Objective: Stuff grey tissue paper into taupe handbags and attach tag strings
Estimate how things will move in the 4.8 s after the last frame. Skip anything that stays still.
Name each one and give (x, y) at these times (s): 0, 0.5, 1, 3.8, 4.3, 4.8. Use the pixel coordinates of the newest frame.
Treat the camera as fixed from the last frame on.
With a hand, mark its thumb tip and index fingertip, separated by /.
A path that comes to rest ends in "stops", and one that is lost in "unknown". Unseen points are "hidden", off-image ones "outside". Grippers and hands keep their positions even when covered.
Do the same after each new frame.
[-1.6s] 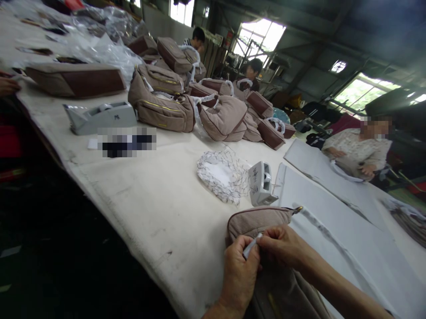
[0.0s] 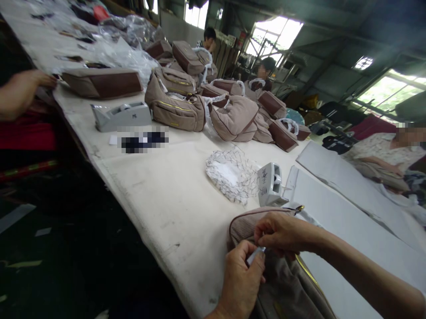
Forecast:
taupe corduroy handbag: (276, 270) (271, 266) (264, 263) (227, 106) stops
taupe corduroy handbag: hidden hidden hidden (291, 154) (294, 149) outside
left hand: (262, 251)/(261, 260) (257, 244)/(254, 253) (250, 243)/(249, 251) unknown
right hand: (267, 243)/(257, 249) (268, 251)/(256, 255) (272, 270)/(254, 245) (310, 175)/(306, 176) (336, 143)/(333, 143) outside

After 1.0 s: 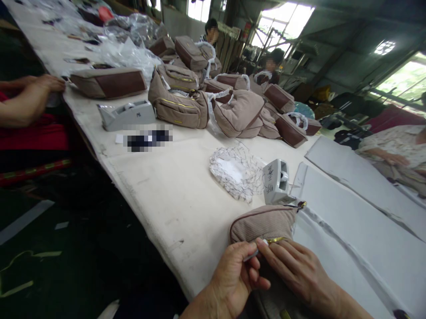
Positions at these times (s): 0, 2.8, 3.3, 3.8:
taupe corduroy handbag: (270, 261) (231, 101) stops
taupe corduroy handbag: hidden (299, 150) (302, 144) outside
right hand: (277, 271)/(257, 244) (320, 172)/(315, 173) (350, 137)/(347, 137) unknown

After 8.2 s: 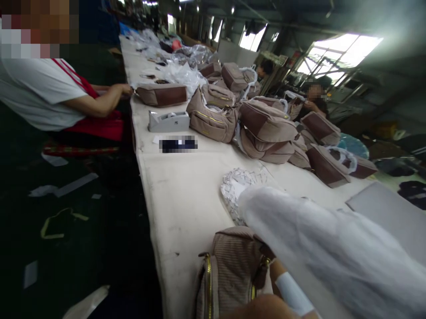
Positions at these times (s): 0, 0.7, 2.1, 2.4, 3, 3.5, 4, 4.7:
taupe corduroy handbag: hidden hidden (236, 302) (228, 307) (255, 317) (266, 316) outside outside
small white paper wrap: hidden hidden (260, 308) (269, 305) (292, 297) (312, 312) outside outside

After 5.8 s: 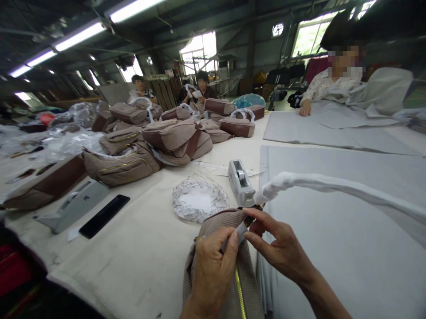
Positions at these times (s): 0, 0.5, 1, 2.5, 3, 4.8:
small white paper wrap: (238, 235) (230, 233) (231, 235) (219, 233) (227, 236) hidden
left hand: (238, 232)/(243, 241) (235, 233)/(239, 229) (236, 237)/(237, 229) (222, 232)/(226, 231) (224, 238)/(232, 235) unknown
right hand: (246, 233)/(243, 210) (243, 225)/(242, 231) (241, 229)/(240, 235) (231, 230)/(228, 234) (239, 238)/(232, 227) (265, 192)/(265, 186)

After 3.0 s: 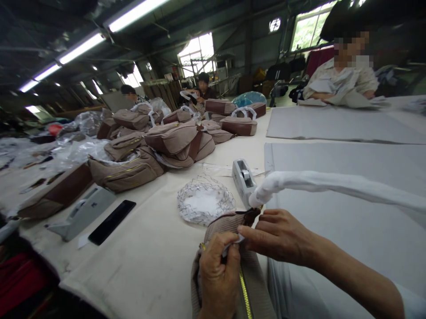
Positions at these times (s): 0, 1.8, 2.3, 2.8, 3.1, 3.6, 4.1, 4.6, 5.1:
taupe corduroy handbag: (234, 273) hidden (221, 252) (216, 267) (216, 270) (220, 275) (219, 272) (220, 277) (223, 279)
small white paper wrap: (236, 240) hidden (251, 248) (238, 247) (242, 248) (246, 250) (249, 251) (254, 266) (256, 259)
right hand: (249, 242)/(241, 231) (272, 191)/(272, 185) (255, 185)/(257, 189) (266, 207)/(269, 214) (274, 253)/(280, 265) (253, 248)/(265, 264) (254, 254)/(261, 261) (250, 262)/(252, 261) (258, 253)/(264, 258)

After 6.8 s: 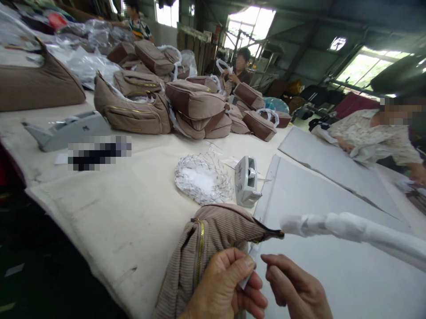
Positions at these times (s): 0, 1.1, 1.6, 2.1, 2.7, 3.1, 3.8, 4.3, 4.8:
taupe corduroy handbag: (210, 257) (233, 261) (189, 256) (213, 248) (209, 249) (208, 271) (207, 287) (208, 275) (209, 274)
small white paper wrap: hidden hidden hidden hidden (228, 178) (226, 227) (214, 222) (208, 219) (209, 221)
left hand: (255, 257)/(248, 268) (217, 225)/(223, 216) (178, 223)/(184, 220) (217, 236)/(217, 242) (214, 218)/(218, 223) (223, 212)/(223, 219) (212, 228)/(211, 217) (209, 218)/(205, 209) (208, 219)/(208, 217)

